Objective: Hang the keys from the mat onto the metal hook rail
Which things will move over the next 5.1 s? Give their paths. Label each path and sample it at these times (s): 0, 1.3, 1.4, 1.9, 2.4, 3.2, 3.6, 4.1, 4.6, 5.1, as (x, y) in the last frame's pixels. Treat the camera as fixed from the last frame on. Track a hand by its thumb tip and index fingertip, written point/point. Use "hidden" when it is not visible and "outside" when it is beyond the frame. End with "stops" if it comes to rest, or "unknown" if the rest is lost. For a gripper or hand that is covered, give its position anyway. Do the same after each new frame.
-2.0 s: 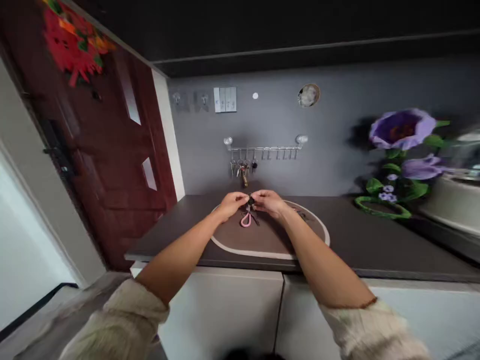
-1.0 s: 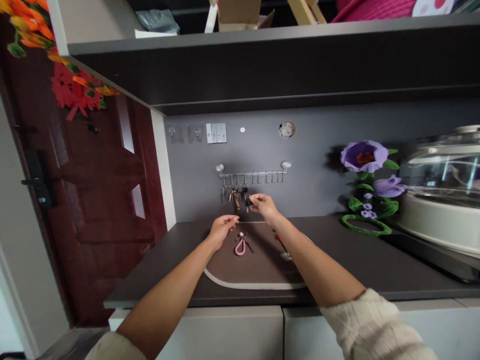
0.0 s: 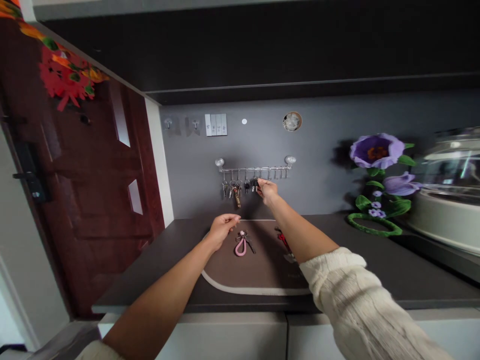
keys with pink loop strap: (241, 246) (241, 246) (241, 246) (239, 245) (238, 244) (244, 230) (245, 227) (248, 224) (257, 209) (263, 192)
left hand: (240, 218)/(240, 219) (241, 218)/(241, 215) (241, 222)/(242, 219) (241, 230)/(244, 232) (242, 229)/(243, 229) (245, 214)/(244, 214) (246, 210)/(246, 209) (247, 210)/(247, 208) (250, 200)/(250, 200) (251, 209)/(252, 218)
right hand: (258, 180)/(257, 180) (253, 220)/(254, 218) (252, 227)/(253, 226) (249, 235)/(247, 236) (247, 230)/(247, 232) (251, 210)/(250, 213) (251, 207)/(251, 209) (252, 210)/(252, 212) (262, 192)/(262, 197) (268, 180)/(267, 183)

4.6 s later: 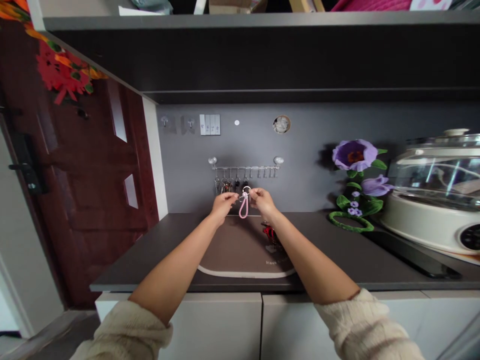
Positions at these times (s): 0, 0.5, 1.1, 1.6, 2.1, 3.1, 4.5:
keys with pink loop strap: (244, 204) (251, 189) (250, 188) (250, 190) stops
left hand: (239, 196)/(239, 196) (239, 204)/(240, 212) (236, 202)/(239, 208) (237, 202)/(239, 208) (236, 202)/(239, 208) (255, 215)/(256, 214) (263, 228)/(262, 229)
right hand: (249, 189)/(250, 193) (257, 178)/(256, 181) (255, 177)/(254, 179) (254, 180)/(254, 183) (256, 182)/(255, 184) (271, 208)/(272, 210) (275, 220)/(274, 222)

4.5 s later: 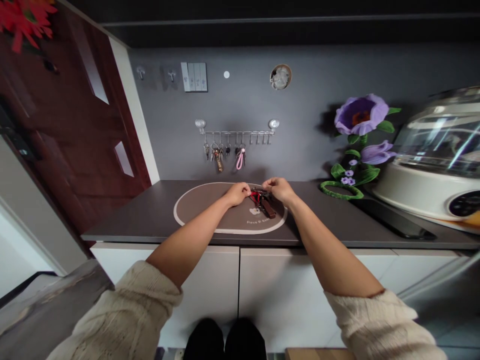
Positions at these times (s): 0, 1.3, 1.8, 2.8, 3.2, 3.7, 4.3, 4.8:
keys with bright red tag: (254, 197) (249, 176) (248, 172) (248, 173) (248, 170) (252, 158) (251, 151) (250, 155)
left hand: (251, 193)/(251, 194) (248, 171)/(245, 172) (246, 168)/(243, 169) (246, 171)/(243, 172) (247, 170)/(245, 170) (240, 169)/(240, 170) stops
right hand: (264, 186)/(263, 188) (252, 185)/(252, 186) (251, 186)/(253, 185) (258, 166)/(259, 169) (253, 157)/(254, 160) (254, 144)/(256, 148) (257, 140)/(255, 141) (255, 145)/(254, 146)

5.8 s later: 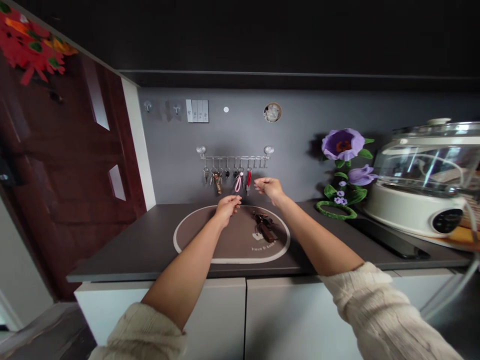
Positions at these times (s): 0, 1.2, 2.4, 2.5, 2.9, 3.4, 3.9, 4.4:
keys with brown leather fob: (265, 230) (263, 229) (258, 216) (258, 217) (256, 218) (252, 210) stops
left hand: (241, 197)/(241, 198) (249, 210)/(248, 210) (252, 202)/(253, 200) (255, 205)/(255, 204) (254, 207)/(252, 209) (250, 200)/(248, 200) (251, 203)/(250, 201) (251, 197)/(252, 195)
right hand: (256, 182)/(256, 182) (263, 217)/(258, 218) (259, 202)/(259, 204) (259, 203)/(258, 204) (256, 202)/(257, 202) (256, 205)/(254, 204) (265, 193)/(263, 195) (257, 191)/(257, 192)

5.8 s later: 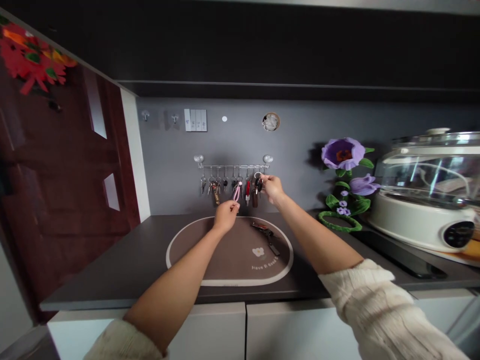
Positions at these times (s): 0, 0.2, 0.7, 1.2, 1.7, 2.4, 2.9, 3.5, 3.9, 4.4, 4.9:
keys with thin dark strap: (269, 241) (269, 241) (269, 241) (269, 241) (269, 241) (267, 239) (263, 235) (260, 230) (258, 230) (257, 226) (261, 223)
left hand: (239, 206)/(241, 209) (240, 209)/(243, 212) (241, 208)/(243, 212) (240, 208)/(243, 212) (243, 213)/(246, 214) (247, 224)/(250, 221) (249, 224)/(251, 222) (256, 219)/(256, 217) (256, 216)/(254, 217) (254, 213)/(253, 217) (251, 211)/(251, 215)
right hand: (260, 174)/(260, 178) (260, 174)/(259, 177) (258, 177)/(258, 180) (258, 180)/(258, 182) (264, 190)/(263, 191) (262, 231)/(263, 230) (259, 226)/(262, 229) (262, 217)/(263, 217) (260, 217)/(261, 217) (261, 215)/(260, 215) (263, 210)/(263, 212)

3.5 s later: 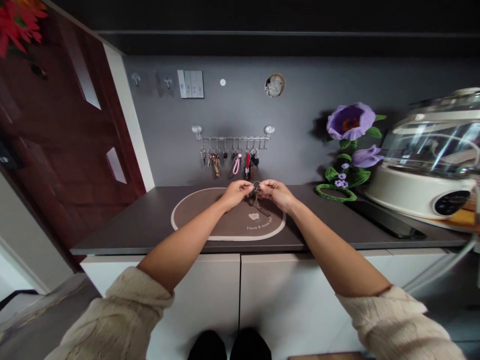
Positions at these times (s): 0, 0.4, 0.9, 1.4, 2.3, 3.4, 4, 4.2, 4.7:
keys with thin dark strap: (257, 197) (255, 196) (254, 193) (259, 191) (260, 158) hidden (259, 160) stops
left hand: (254, 188)/(254, 187) (254, 185)/(253, 187) (252, 183)/(252, 187) (249, 181)/(250, 185) (246, 181)/(247, 187) (244, 181)/(245, 186) (243, 188)/(245, 186) (243, 190)/(244, 190) (243, 192)/(244, 192)
right hand: (260, 186)/(261, 186) (258, 186)/(259, 186) (259, 184)/(258, 184) (261, 179)/(262, 182) (265, 148)/(264, 148) unknown

